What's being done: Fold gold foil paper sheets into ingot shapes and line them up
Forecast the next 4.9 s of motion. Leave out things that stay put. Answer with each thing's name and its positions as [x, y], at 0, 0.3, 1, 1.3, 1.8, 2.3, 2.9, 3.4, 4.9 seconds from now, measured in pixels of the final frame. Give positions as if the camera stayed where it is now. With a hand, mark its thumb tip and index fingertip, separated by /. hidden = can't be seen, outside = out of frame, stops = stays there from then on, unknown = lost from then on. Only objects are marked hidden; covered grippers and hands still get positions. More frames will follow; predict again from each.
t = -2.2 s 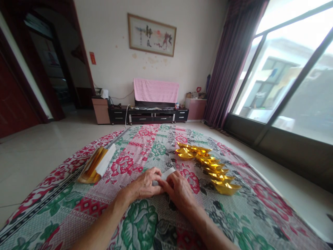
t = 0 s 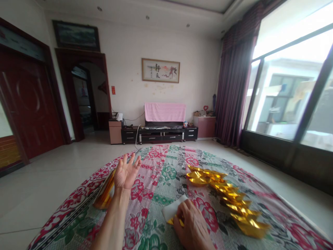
gold foil paper sheet with white backing: [174, 210] [173, 211] [173, 210] [175, 211] [174, 211] [175, 209] [176, 210] [177, 211] [180, 200]
left hand: [126, 158]/[129, 154] [137, 161]/[142, 157] [162, 184]/[163, 178] [168, 214]/[166, 211] [169, 223]/[167, 217] [169, 224]/[166, 217] [170, 224]/[167, 216] [169, 224]/[166, 215] [171, 193]/[175, 193]
right hand: [180, 216]/[180, 217] [179, 216]/[180, 218] [179, 217]/[180, 218] [179, 217]/[180, 218] [179, 217]/[180, 218] [179, 217]/[180, 218] [180, 222]/[179, 217] [187, 222]/[184, 218] [182, 200]/[183, 186]

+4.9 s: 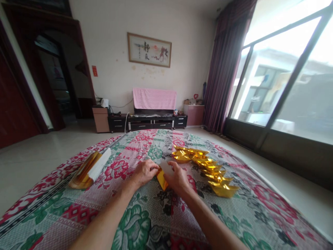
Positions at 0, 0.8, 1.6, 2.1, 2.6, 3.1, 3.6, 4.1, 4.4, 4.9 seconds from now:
left hand: [156, 169]/[160, 169] [157, 170]/[160, 171] [165, 176]/[159, 171] [160, 175]/[158, 171] [161, 175]/[158, 171] [160, 172]/[159, 170] [158, 176]/[159, 172] [158, 175]/[162, 178] [160, 180]/[161, 180] [163, 180]/[162, 182]
right hand: [166, 174]/[168, 163] [174, 183]/[163, 173] [170, 183]/[164, 180] [160, 197]/[161, 189] [161, 192]/[161, 189] [164, 186]/[162, 188] [167, 180]/[167, 184] [168, 179]/[167, 183] [168, 178]/[167, 184] [170, 181]/[168, 183]

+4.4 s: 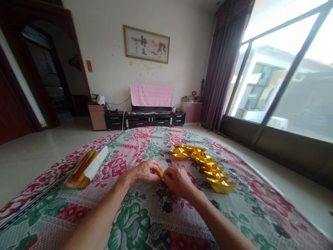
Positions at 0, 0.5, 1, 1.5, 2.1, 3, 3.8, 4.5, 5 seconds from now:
right hand: [167, 175]/[167, 181] [169, 178]/[167, 180] [170, 181]/[167, 183] [171, 181]/[167, 183] [171, 182]/[167, 184] [171, 180]/[167, 182] [168, 179]/[166, 183] stops

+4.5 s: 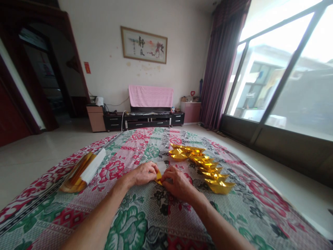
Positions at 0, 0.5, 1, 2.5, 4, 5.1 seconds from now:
left hand: [155, 176]/[156, 181] [154, 177]/[157, 181] [157, 179]/[156, 181] [155, 180]/[157, 177] [151, 174]/[158, 175] [156, 174]/[159, 173]
right hand: [165, 183]/[161, 183] [166, 183]/[159, 182] [166, 182]/[160, 183] [169, 185]/[157, 187] [161, 193]/[160, 189] [158, 184]/[155, 184]

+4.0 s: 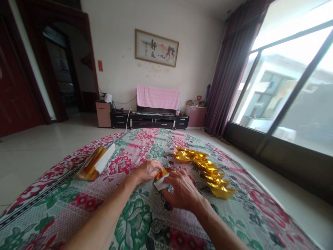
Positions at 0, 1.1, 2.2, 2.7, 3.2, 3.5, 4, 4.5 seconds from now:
gold foil paper sheet with white backing: [163, 178] [167, 173] [164, 173] stops
left hand: [156, 172]/[163, 174] [161, 172]/[163, 172] [160, 175]/[163, 172] [159, 176]/[163, 172] [157, 178]/[164, 172] stops
right hand: [166, 190]/[164, 186] [163, 182]/[160, 181] [164, 179]/[164, 183] [164, 179]/[165, 183] [165, 179]/[165, 182] [165, 178]/[165, 182] [165, 178]/[165, 182] [168, 179]/[164, 180]

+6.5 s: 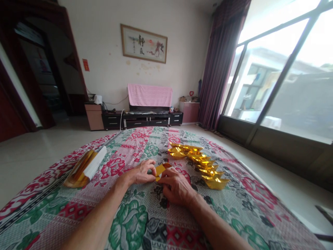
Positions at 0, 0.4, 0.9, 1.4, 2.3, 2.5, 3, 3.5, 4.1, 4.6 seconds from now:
left hand: [154, 179]/[155, 177] [154, 174]/[156, 171] [154, 171]/[156, 171] [153, 168]/[154, 166] [152, 173]/[158, 173] [154, 173]/[160, 174] [156, 176]/[162, 178] [159, 174]/[161, 176] [159, 169]/[158, 173] [158, 170]/[157, 172]
right hand: [167, 187]/[157, 186] [162, 185]/[159, 187] [174, 169]/[171, 169] [171, 179]/[166, 179] [166, 176]/[164, 174] [168, 176]/[164, 173] [169, 174]/[163, 175] [170, 174]/[165, 176] stops

